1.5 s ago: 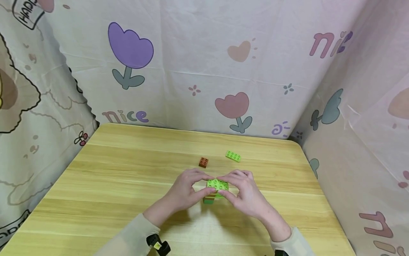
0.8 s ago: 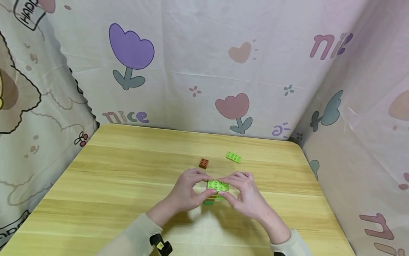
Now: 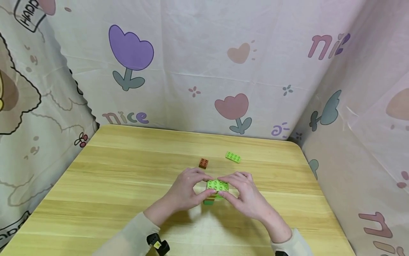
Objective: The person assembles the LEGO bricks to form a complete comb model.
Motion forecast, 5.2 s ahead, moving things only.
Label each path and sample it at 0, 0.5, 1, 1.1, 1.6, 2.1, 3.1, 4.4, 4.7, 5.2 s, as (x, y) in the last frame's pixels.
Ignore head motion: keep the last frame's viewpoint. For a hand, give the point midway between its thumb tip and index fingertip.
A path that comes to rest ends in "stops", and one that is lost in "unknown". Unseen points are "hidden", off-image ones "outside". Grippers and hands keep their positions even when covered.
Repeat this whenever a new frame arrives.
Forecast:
left hand: (211, 189) (211, 189) (211, 189) (211, 189) (211, 190) (212, 190) (203, 171) (201, 163) (201, 165) (201, 160)

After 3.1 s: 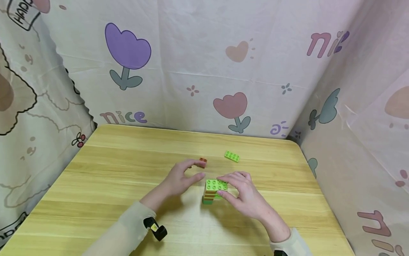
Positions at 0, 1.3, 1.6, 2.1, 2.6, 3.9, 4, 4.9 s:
brown LEGO brick: (203, 162) (202, 162) (201, 162) (201, 158) (204, 161) (212, 182) stops
left hand: (201, 171) (200, 162) (200, 164) (200, 159) (204, 162) (212, 186) stops

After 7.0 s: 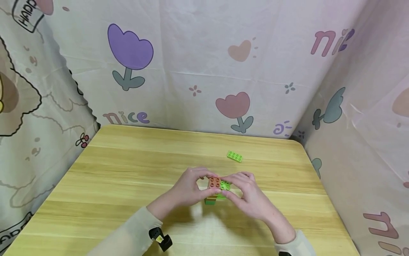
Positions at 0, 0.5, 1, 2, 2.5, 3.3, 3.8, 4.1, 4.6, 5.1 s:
lime green LEGO plate: (235, 156) (235, 156) (235, 156) (234, 157) (234, 156) (235, 157) (236, 156) (235, 158) (230, 160) (227, 163)
right hand: (216, 188) (228, 178) (233, 172) (236, 162) (236, 159) (234, 159) (235, 158) (233, 158) (229, 161) (224, 166)

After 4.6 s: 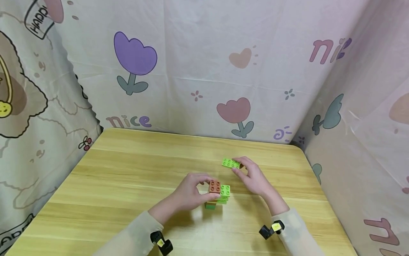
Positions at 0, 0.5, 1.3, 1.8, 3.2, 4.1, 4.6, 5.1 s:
lime green LEGO plate: (231, 164) (228, 167) (225, 174) (222, 181) (221, 185) stops
right hand: (229, 165) (225, 170) (222, 176) (220, 183) (218, 188) stops

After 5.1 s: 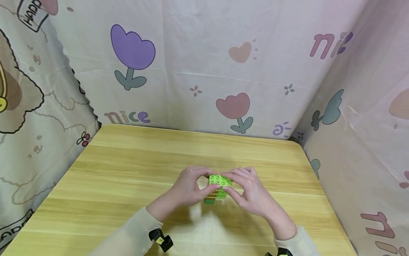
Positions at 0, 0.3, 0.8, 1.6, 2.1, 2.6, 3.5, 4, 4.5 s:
green and brown LEGO comb assembly: (215, 194) (215, 194) (214, 193) (215, 190) (215, 187) (215, 184) (214, 181) (213, 178) (214, 176)
brown LEGO brick: hidden hidden hidden (213, 181) (213, 177) (213, 173) (214, 167) (213, 163) (213, 160)
lime green LEGO plate: (220, 181) (220, 181) (220, 180) (220, 175) (220, 171) (220, 167) (220, 162) (219, 158) (218, 155)
left hand: (216, 183) (216, 183) (215, 184) (216, 178) (215, 173) (213, 170) (210, 171) (208, 168) (208, 165)
right hand: (217, 184) (217, 184) (217, 184) (218, 180) (219, 179) (220, 177) (220, 171) (219, 167) (219, 165)

